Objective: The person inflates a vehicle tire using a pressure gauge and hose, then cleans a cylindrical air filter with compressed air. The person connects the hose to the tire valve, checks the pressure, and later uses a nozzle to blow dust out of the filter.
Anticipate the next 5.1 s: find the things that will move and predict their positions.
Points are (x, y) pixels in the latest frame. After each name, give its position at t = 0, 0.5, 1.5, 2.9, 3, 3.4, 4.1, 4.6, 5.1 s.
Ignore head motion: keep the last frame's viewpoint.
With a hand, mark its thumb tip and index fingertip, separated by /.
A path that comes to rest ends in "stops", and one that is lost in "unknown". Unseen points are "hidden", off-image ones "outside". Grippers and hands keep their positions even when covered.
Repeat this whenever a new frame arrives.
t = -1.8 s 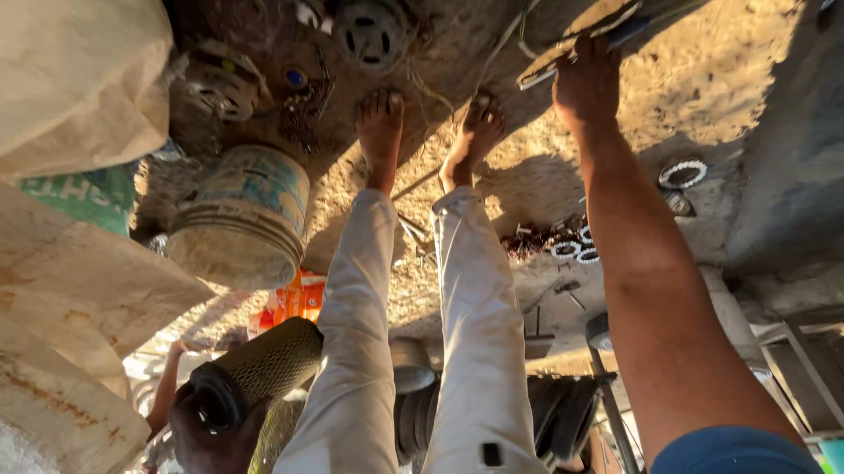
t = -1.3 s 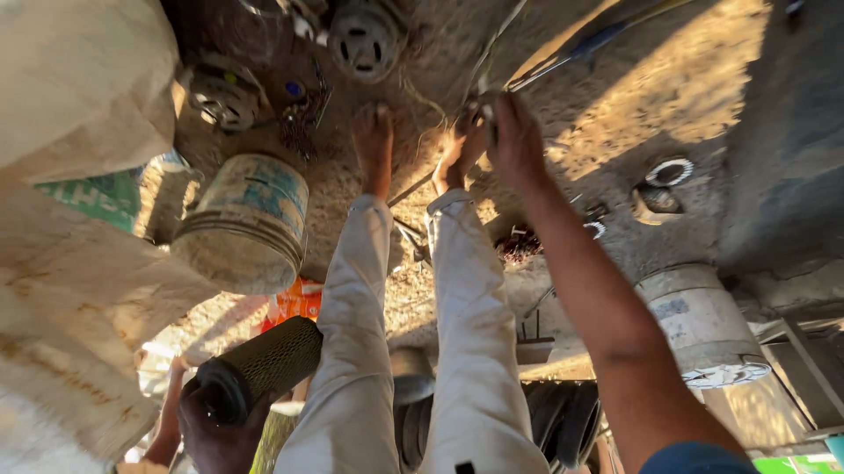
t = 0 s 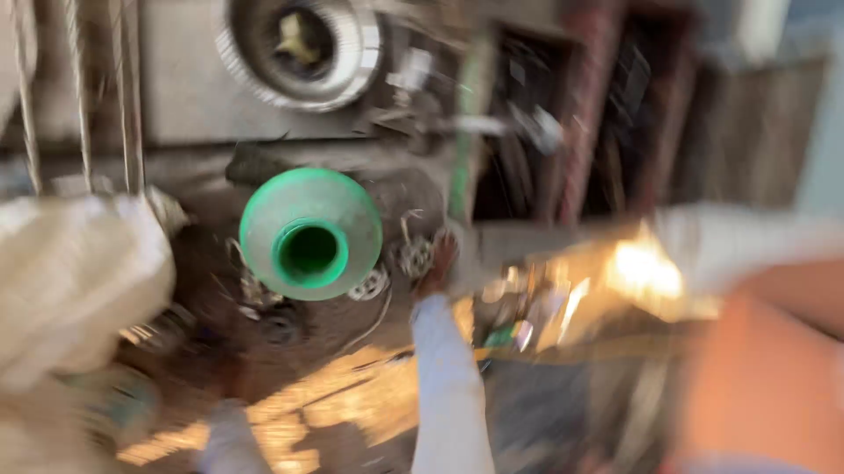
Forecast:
cylindrical mesh air filter: hidden hidden outside outside outside outside outside outside (767, 468)
blue air blow gun with metal nozzle: (385, 365) (385, 365) (385, 365) outside outside outside outside outside outside
yellow air hose: (593, 355) (593, 355) (593, 355) (656, 466) (678, 457) (722, 461) (701, 466) (747, 437) (743, 415)
left hand: (234, 416)/(177, 404) (288, 416)/(225, 417) outside outside outside outside outside outside (810, 454)/(775, 426)
right hand: (451, 196)/(458, 190) (540, 16)/(550, 7) outside outside outside outside outside outside (726, 468)/(722, 458)

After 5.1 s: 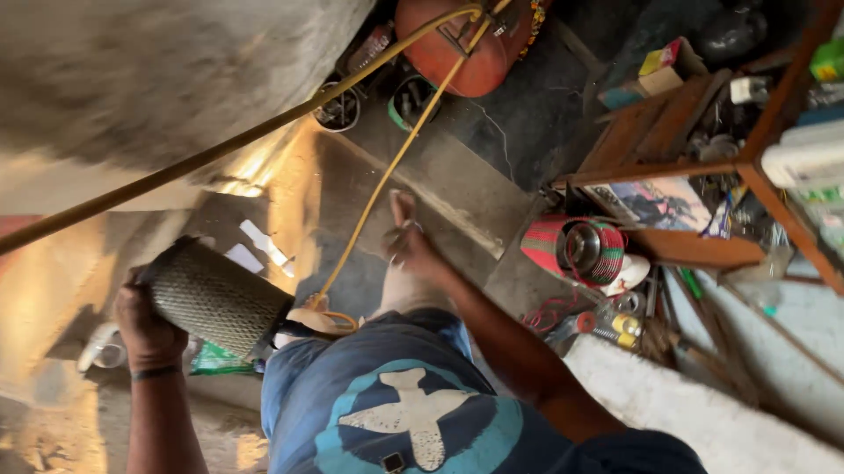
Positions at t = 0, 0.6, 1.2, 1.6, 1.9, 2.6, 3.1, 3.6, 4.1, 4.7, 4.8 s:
cylindrical mesh air filter: (218, 299) (309, 289) (344, 301) (357, 275) (375, 297) (346, 436) outside (397, 465) (414, 454) outside outside
blue air blow gun with metal nozzle: (293, 329) (382, 306) (416, 298) (427, 275) (452, 291) (386, 359) (384, 404) (388, 409) (389, 402) (337, 455) (331, 461)
yellow air hose: (388, 174) (383, 169) (380, 165) (396, 159) (404, 179) (398, 218) (337, 341) (338, 358) (324, 346) (288, 370) (288, 372)
left hand: (114, 287)/(159, 261) (236, 297)/(251, 267) (279, 326)/(289, 316) (298, 286)/(307, 279) (337, 311)/(322, 297) outside/(319, 473) outside outside outside outside outside
right hand: (387, 254)/(384, 246) (474, 62)/(480, 57) (463, 52)/(480, 51) (438, 269)/(427, 274) (432, 303)/(440, 309) (400, 377)/(393, 360) (400, 419)/(391, 402) (404, 422)/(398, 404) (401, 410)/(388, 392) (346, 468)/(332, 456) outside/(328, 466)

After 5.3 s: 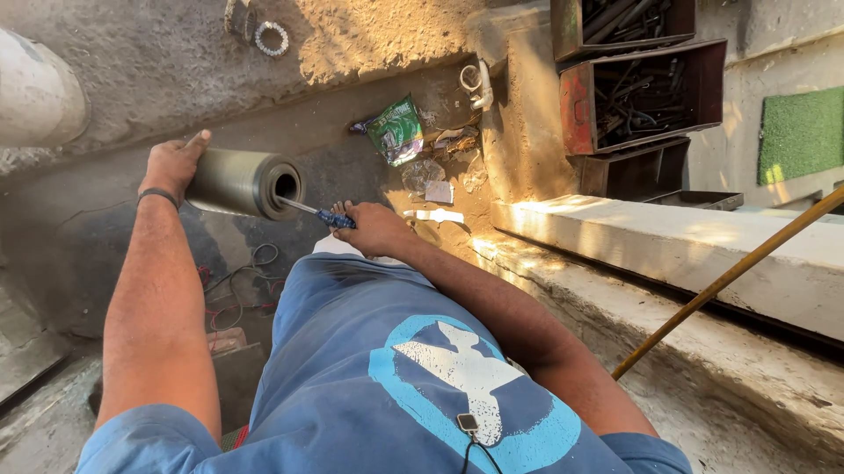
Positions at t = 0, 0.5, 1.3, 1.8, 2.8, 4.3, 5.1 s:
yellow air hose: (414, 238) (411, 229) hidden hidden hidden (414, 215) hidden
left hand: (210, 126)/(205, 144) (200, 117)/(203, 142) (188, 121)/(200, 147) (197, 130)/(200, 149) (186, 135)/(197, 165) (208, 138)/(217, 159) (206, 132)/(209, 164)
right hand: (336, 234)/(350, 222) (334, 237)/(346, 232) (335, 240)/(348, 234) (337, 243)/(345, 232) (332, 243)/(348, 239) (342, 230)/(363, 232) (345, 228)/(362, 230)

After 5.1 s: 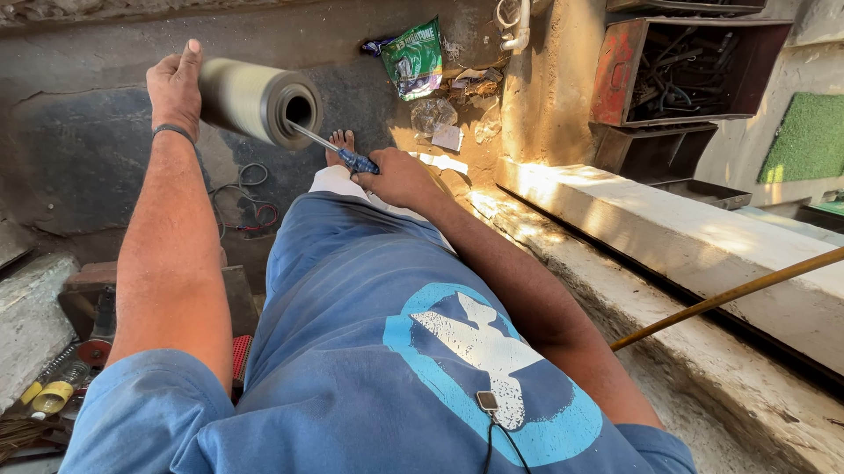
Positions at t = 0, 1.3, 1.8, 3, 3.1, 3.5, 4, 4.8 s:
cylindrical mesh air filter: (259, 101) (290, 95) (285, 46) (268, 62) (269, 64) (292, 81) (279, 117) (295, 105)
blue air blow gun with metal nozzle: (356, 161) (355, 155) (358, 141) (391, 149) (416, 99) (408, 171) (425, 140) (455, 129)
left hand: (197, 30)/(199, 72) (181, 26)/(232, 46) outside (252, 16)/outside (242, 14)/outside (248, 54)/(233, 6) (196, 106)/(233, 76) (219, 88)/(251, 64)
right hand: (356, 179)/(374, 184) (360, 177)/(363, 177) (351, 165)/(361, 165) (401, 143)/(400, 125) (406, 107)/(425, 104) (426, 151)/(426, 140) (427, 153)/(422, 128) (448, 132)/(449, 121)

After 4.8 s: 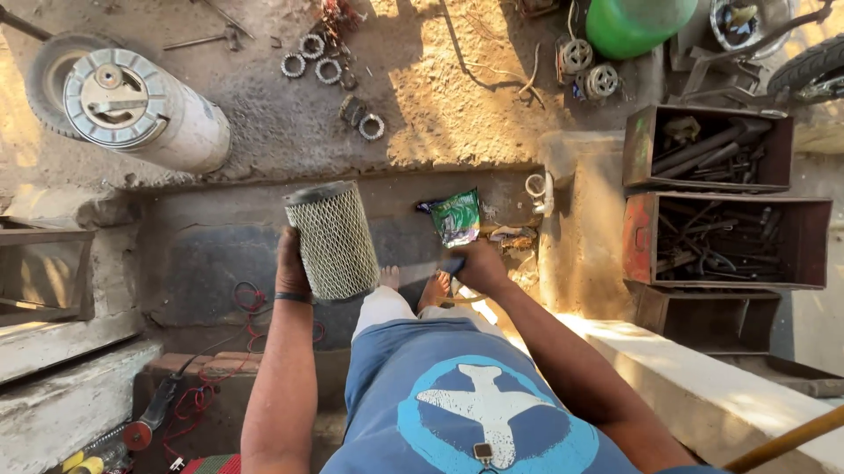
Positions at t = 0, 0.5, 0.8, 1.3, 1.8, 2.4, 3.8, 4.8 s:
cylindrical mesh air filter: (332, 241) (338, 243) (333, 241) (334, 246) (321, 230) (298, 190) (268, 179) (262, 183)
blue air blow gun with metal nozzle: (451, 267) (445, 301) (444, 297) (452, 275) (435, 252) (403, 245) (381, 273) (399, 232)
yellow air hose: hidden hidden hidden (472, 296) (450, 290) (412, 278) hidden hidden
left hand: (282, 226)/(311, 214) (278, 225)/(315, 206) (274, 224)/(314, 204) (273, 221)/(311, 204) (269, 200)/(306, 189) (256, 148)/(295, 152) (218, 157)/(269, 154) (213, 162)/(268, 160)
right hand: (444, 269)/(446, 261) (456, 291)/(457, 286) (453, 285)/(457, 280) (446, 279)/(452, 272) (429, 257)/(432, 246) (394, 246)/(406, 240) (391, 267)/(390, 257) (383, 239)/(392, 240)

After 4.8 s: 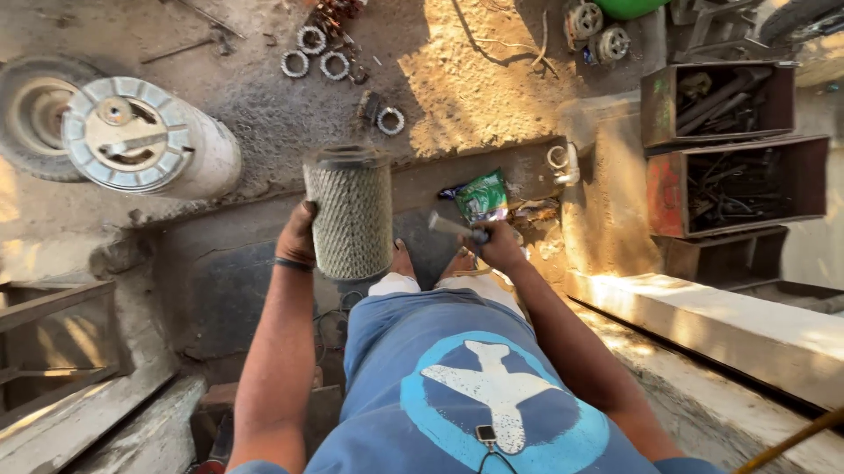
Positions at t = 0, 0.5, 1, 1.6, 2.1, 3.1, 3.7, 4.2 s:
cylindrical mesh air filter: (350, 213) (339, 221) (366, 208) (372, 214) (362, 200) (371, 235) (397, 219) (412, 233)
blue air blow gun with metal nozzle: (475, 236) (457, 266) (456, 281) (456, 280) (474, 236) (433, 267) (444, 263) (454, 269)
left hand: (305, 202)/(345, 187) (282, 205)/(341, 191) (331, 185)/(364, 171) (353, 192)/(354, 175) (314, 176)/(354, 162) (343, 205)/(328, 201) (360, 202)/(351, 174) (354, 222)/(357, 193)
right hand: (460, 245)/(467, 244) (453, 271)/(455, 260) (470, 276)/(465, 268) (469, 270)/(468, 264) (455, 246)/(466, 250) (429, 278)/(431, 266) (437, 271)/(440, 263) (447, 281)/(447, 263)

